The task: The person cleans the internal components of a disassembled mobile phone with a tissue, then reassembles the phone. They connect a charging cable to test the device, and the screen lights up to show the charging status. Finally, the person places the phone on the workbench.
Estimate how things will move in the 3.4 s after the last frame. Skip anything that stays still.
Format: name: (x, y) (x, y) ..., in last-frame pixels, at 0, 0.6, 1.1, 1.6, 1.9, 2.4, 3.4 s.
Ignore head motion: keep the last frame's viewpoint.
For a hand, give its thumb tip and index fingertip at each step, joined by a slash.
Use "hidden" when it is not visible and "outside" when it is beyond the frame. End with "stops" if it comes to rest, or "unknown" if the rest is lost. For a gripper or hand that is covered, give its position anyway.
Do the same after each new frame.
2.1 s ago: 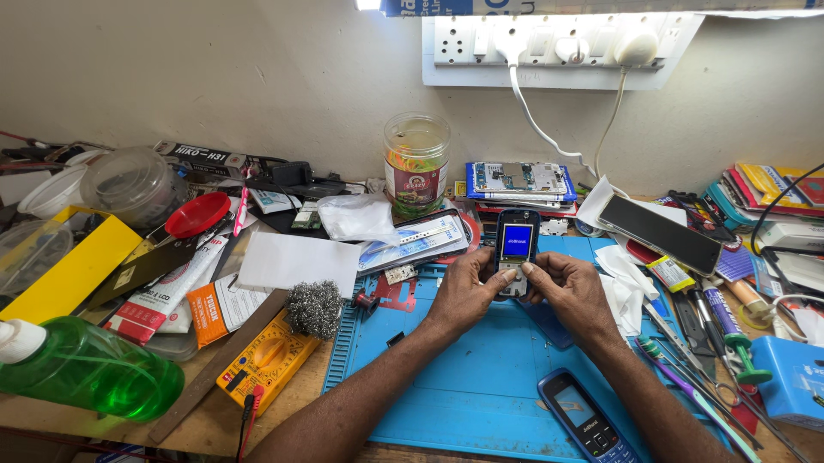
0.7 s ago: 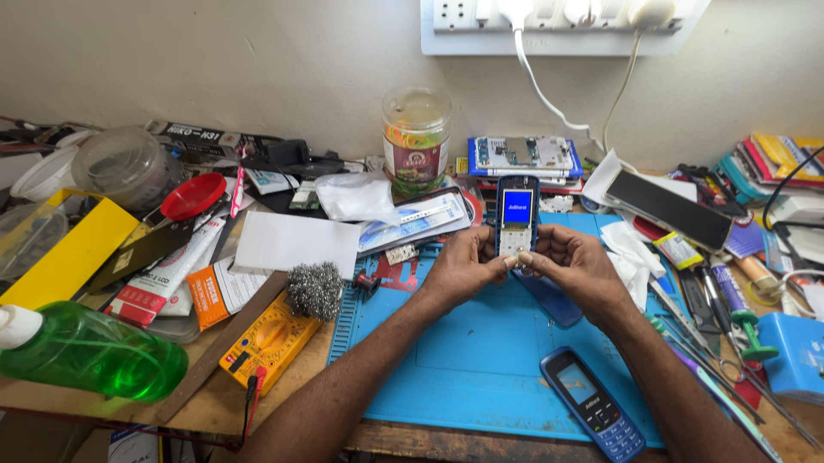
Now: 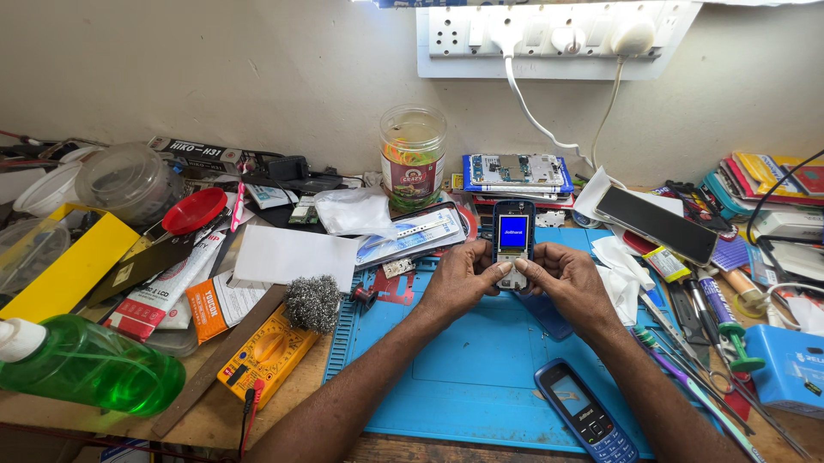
dark blue feature phone without front cover: (512, 244) (512, 247) (524, 241) (510, 242) (509, 246) (493, 238) (561, 282)
left hand: (510, 263)/(502, 266) (508, 264)/(506, 262) (508, 261)/(504, 255) (503, 266)/(506, 257) (505, 256)/(501, 231) (494, 267)/(498, 240) (543, 309)/(565, 286)
right hand: (519, 266)/(518, 263) (525, 264)/(517, 263) (529, 265)/(523, 257) (533, 256)/(521, 248) (628, 216)/(638, 201) outside outside/(691, 437)

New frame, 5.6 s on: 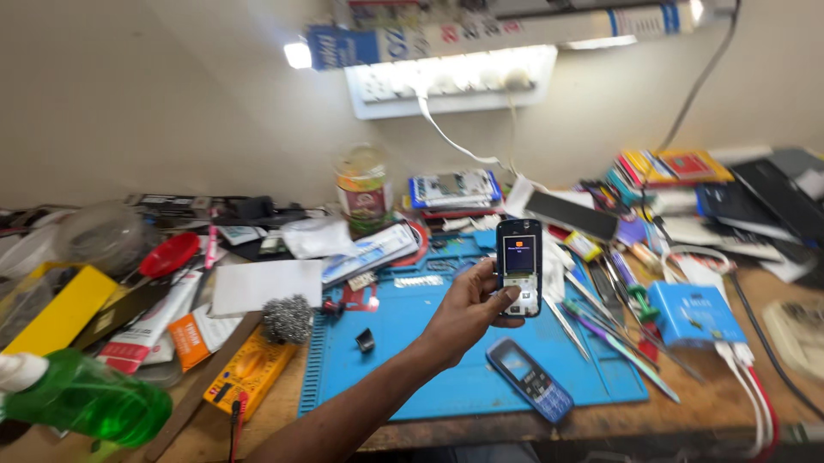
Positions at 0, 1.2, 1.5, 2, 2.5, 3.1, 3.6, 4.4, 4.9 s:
dark blue feature phone without front cover: (519, 268) (480, 259) (480, 261) (483, 262) (481, 262) (481, 264) (472, 256) (441, 252) (436, 250)
red charging cable with white plugs: (769, 418) (551, 363) (551, 364) (552, 365) (551, 365) (549, 362) (546, 354) (537, 370) (537, 373)
left hand: (517, 289)/(523, 271) (482, 279)/(480, 267) (482, 279)/(480, 265) (483, 281)/(481, 269) (482, 280)/(482, 270) (484, 281)/(483, 274) (478, 274)/(477, 259) (448, 259)/(452, 258) (451, 259)/(444, 252)
right hand: (764, 360)/(753, 349) (497, 272)/(494, 271) (496, 274)/(495, 273) (499, 274)/(497, 274) (500, 275)/(495, 275) (497, 277)/(494, 279) (508, 260)/(494, 254) (475, 284)/(470, 280) (474, 284)/(469, 285)

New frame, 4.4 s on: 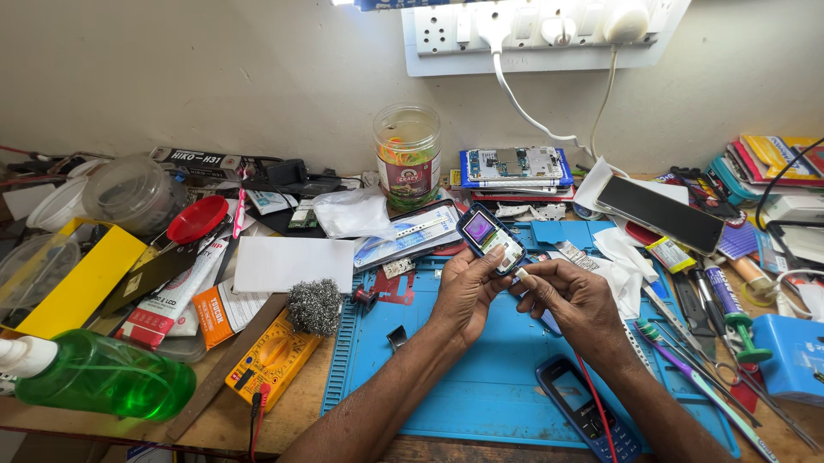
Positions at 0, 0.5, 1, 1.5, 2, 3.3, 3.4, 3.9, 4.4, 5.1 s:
dark blue feature phone without front cover: (491, 239) (485, 237) (494, 235) (529, 250) (530, 255) (535, 264) stops
red charging cable with white plugs: (594, 392) (593, 394) (573, 374) (536, 373) (534, 384) (540, 393) stops
left hand: (498, 249)/(503, 247) (502, 251)/(494, 239) (509, 254)/(504, 244) (526, 274)/(526, 262) (521, 277)/(523, 262) (525, 284)/(528, 273) stops
right hand: (528, 281)/(521, 275) (526, 281)/(519, 280) (526, 283)/(519, 280) (543, 279)/(540, 254) (540, 281)/(537, 261) (552, 289)/(544, 271) (551, 288)/(545, 273) (548, 288)/(544, 274) (550, 288)/(545, 270) (551, 291)/(546, 268)

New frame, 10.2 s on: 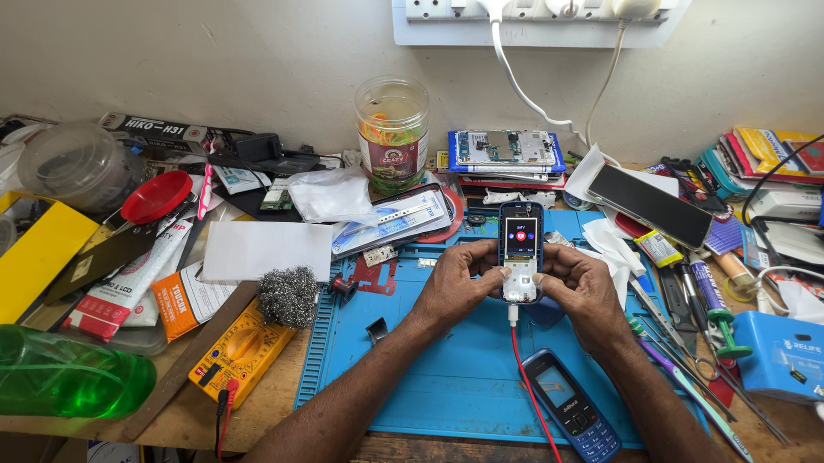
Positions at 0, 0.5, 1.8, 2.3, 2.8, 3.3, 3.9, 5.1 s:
left hand: (508, 271)/(518, 258) (506, 274)/(518, 259) (520, 291)/(524, 242) (520, 286)/(525, 241) (515, 286)/(527, 245) (512, 284)/(522, 238) (507, 279)/(521, 238) (511, 273)/(517, 232)

